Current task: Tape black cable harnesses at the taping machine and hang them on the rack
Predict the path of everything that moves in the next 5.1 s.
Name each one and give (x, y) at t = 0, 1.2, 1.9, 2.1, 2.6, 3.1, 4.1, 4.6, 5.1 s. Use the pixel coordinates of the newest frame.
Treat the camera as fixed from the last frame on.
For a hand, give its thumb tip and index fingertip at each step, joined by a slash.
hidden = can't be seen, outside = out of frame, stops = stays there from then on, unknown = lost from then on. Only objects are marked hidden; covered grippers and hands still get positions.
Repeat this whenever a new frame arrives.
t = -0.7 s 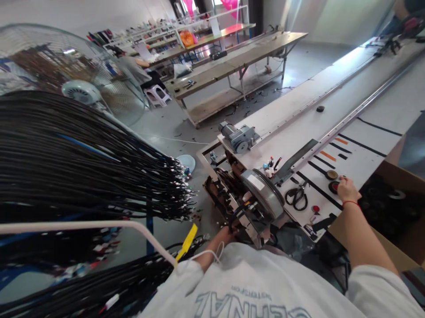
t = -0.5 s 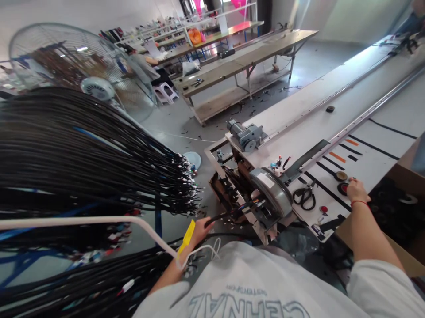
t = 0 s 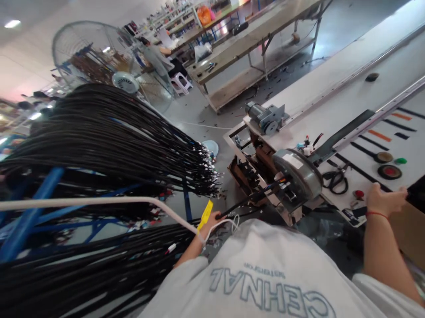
black cable harness: hidden (276, 184) (267, 191) (272, 188) (278, 189) (265, 197) (267, 196) (272, 191) (278, 186)
right hand: (370, 185)/(399, 186) (361, 193)/(380, 203) (360, 194)/(379, 201) (359, 194)/(379, 201) (365, 193)/(381, 202) (360, 193)/(379, 201) stops

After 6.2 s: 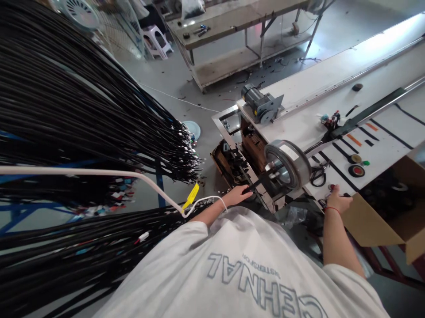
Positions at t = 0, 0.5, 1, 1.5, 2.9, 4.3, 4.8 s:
black cable harness: (256, 184) (263, 177) (252, 182) (258, 182) (276, 172) (271, 171) (279, 178)
black scissors: (319, 174) (319, 174) (319, 174) (319, 174) hidden (316, 201) (311, 188)
left hand: (252, 192)/(249, 195) (265, 181)/(263, 182) (247, 189)/(245, 191) (255, 185)/(253, 190) (280, 177)/(274, 179) (273, 167)/(276, 175) (281, 182)/(282, 183)

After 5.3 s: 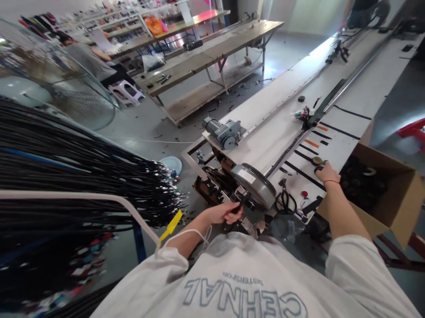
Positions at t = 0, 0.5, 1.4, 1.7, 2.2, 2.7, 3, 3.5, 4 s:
black cable harness: (240, 206) (236, 206) (234, 197) (238, 195) (236, 194) (236, 199) (238, 204) (234, 206) (234, 207)
left hand: (242, 204)/(237, 217) (231, 209)/(227, 220) (231, 195)/(232, 202) (238, 192)/(239, 197) (235, 191)/(234, 189) (238, 204)/(238, 200) (237, 213)/(234, 217) (232, 212)/(232, 217) (238, 208)/(237, 214)
right hand: (317, 170)/(324, 164) (317, 171)/(324, 164) (239, 196)/(239, 194) (241, 197)/(240, 196) (242, 199)/(240, 198) (233, 193)/(232, 187) (284, 187)/(296, 181) (305, 188)/(320, 197) (304, 190)/(320, 197)

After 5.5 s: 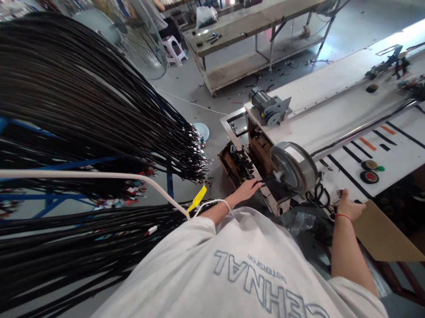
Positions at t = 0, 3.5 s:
black cable harness: (263, 181) (281, 206)

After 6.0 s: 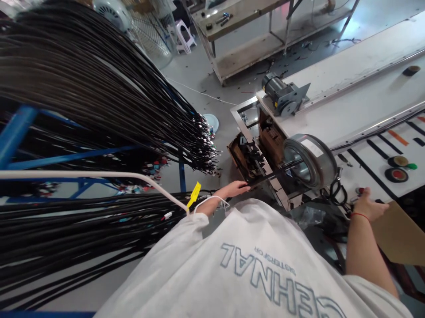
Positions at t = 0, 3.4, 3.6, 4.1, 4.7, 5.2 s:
black cable harness: (262, 180) (275, 181) (275, 181) (275, 181) (271, 181) (266, 179)

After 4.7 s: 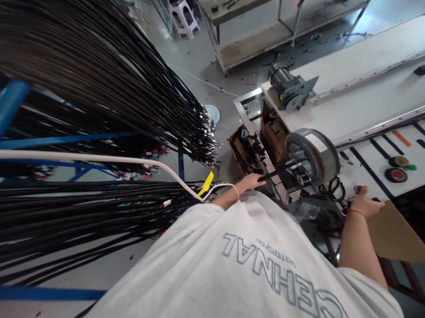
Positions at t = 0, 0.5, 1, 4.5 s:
left hand: (266, 182)/(263, 181) (262, 179)/(260, 180) (263, 180)/(263, 180) (272, 172)/(270, 181)

